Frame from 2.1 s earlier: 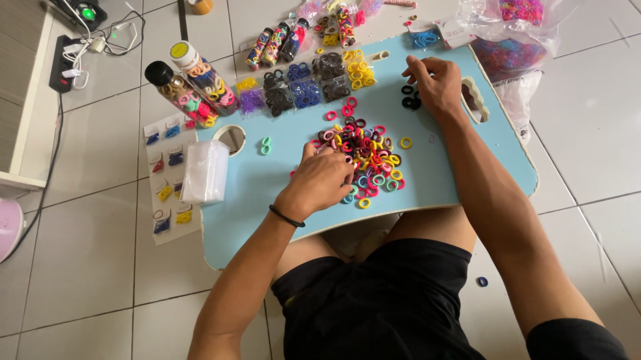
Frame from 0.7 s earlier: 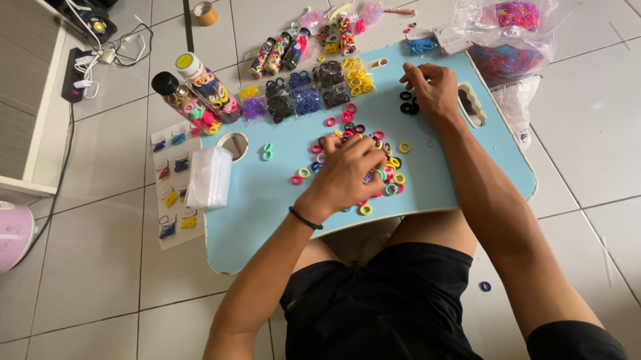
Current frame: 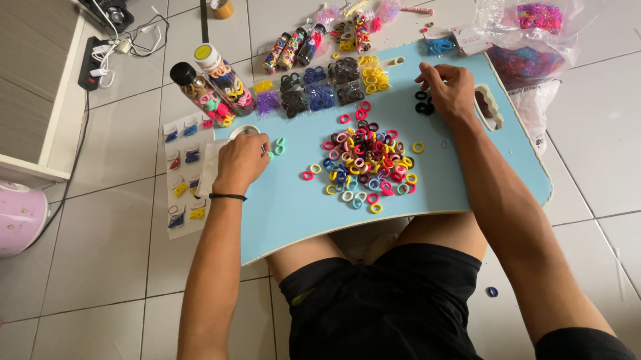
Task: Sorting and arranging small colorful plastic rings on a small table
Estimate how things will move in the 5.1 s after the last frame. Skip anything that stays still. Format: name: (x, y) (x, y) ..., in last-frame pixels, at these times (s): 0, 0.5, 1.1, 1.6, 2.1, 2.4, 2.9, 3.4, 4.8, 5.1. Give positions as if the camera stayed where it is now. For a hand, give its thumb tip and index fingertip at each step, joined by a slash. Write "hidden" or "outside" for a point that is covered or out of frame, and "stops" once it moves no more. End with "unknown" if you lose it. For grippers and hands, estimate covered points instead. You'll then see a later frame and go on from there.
mint green ring: (403, 189) (403, 189) (403, 189) (403, 189) (405, 184) (349, 173) (269, 159) stops
left hand: (259, 154)/(266, 153) (260, 146)/(267, 146) (266, 138)/(273, 138) (375, 162)/(379, 157) (407, 188)/(400, 179) (316, 163)/(311, 160) (274, 165)/(271, 161) (289, 171)/(289, 159) (359, 162)/(368, 147) (348, 154)/(351, 143)

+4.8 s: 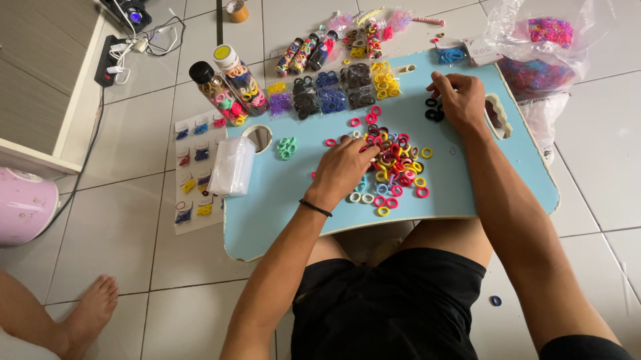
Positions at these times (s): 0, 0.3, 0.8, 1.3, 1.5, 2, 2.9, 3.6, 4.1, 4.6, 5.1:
white ring: hidden (356, 151) (356, 155) (356, 149) (361, 144) (365, 151) (372, 163) (372, 163) hidden hidden hidden
left hand: (367, 163)/(377, 149) (357, 155)/(360, 145) (349, 165)/(355, 154) (354, 156)/(360, 147) (361, 150)/(365, 141) (362, 152)/(366, 141) (326, 158)/(330, 150) (357, 183)/(356, 161) (394, 184)/(398, 150) (411, 185)/(410, 131) (390, 159)/(398, 143)

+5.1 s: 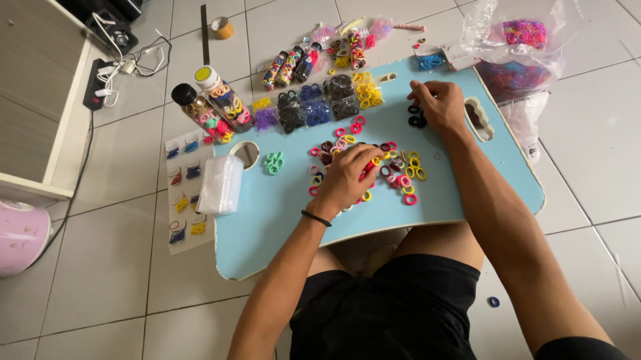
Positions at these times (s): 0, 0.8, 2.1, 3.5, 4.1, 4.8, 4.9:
red ring: hidden hidden (324, 154) (260, 200) stops
left hand: (377, 168)/(384, 151) (362, 158)/(366, 147) (321, 157)/(324, 149) (335, 179)/(336, 173) (350, 173)/(348, 165) (339, 158)/(346, 161) (341, 158)/(348, 155)

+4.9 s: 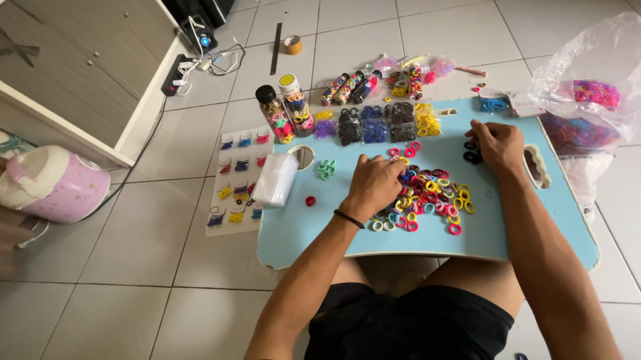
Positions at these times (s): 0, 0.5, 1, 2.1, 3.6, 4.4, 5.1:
pink ring: hidden hidden hidden (361, 203) (357, 198) (307, 223) (307, 223)
left hand: (392, 177)/(400, 175) (383, 177)/(394, 170) (397, 177)/(405, 161) (359, 209)/(356, 205) (360, 202)/(357, 193) (406, 232)/(401, 224) (417, 232)/(413, 228)

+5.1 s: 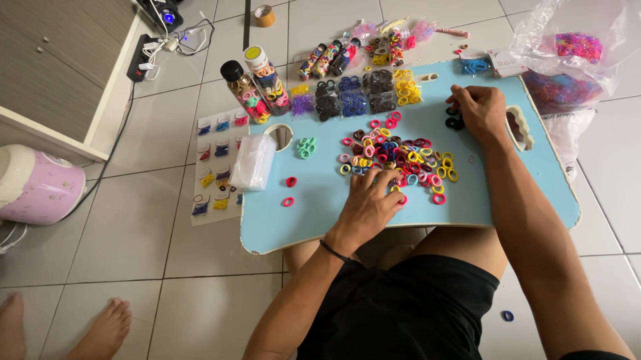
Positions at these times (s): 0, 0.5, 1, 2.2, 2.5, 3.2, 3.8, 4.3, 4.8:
pink ring: (402, 199) (325, 192) (290, 200) stops
pink ring: (439, 199) (439, 199) (439, 199) (445, 197) (328, 182) (284, 193) stops
left hand: (401, 204)/(397, 201) (323, 200)/(322, 198) (289, 207)/(286, 207) (445, 201)/(440, 197) (326, 188)/(326, 184) (283, 195)/(281, 196) (302, 180)/(300, 175) (353, 142)/(353, 139) (349, 140)/(343, 141)

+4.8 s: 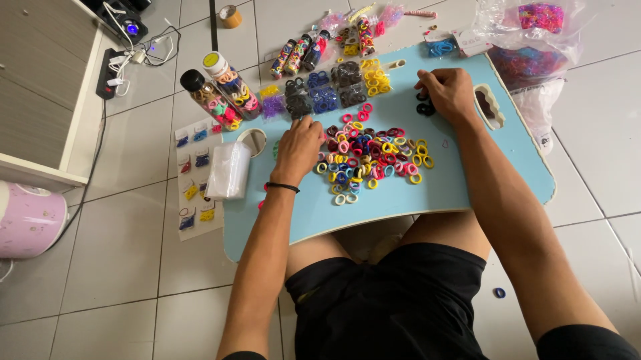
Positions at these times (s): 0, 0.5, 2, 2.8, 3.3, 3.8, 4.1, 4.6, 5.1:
pair of pink rings: (355, 117) (356, 117) (319, 107) (249, 213) (254, 215) stops
left hand: (322, 138)/(317, 139) (349, 119)/(344, 119) (324, 111)/(320, 108) (254, 218)/(247, 215) (251, 221)/(252, 216) (252, 221)/(253, 211) (251, 221)/(252, 213) (301, 182)/(301, 171) (359, 153)/(355, 147)

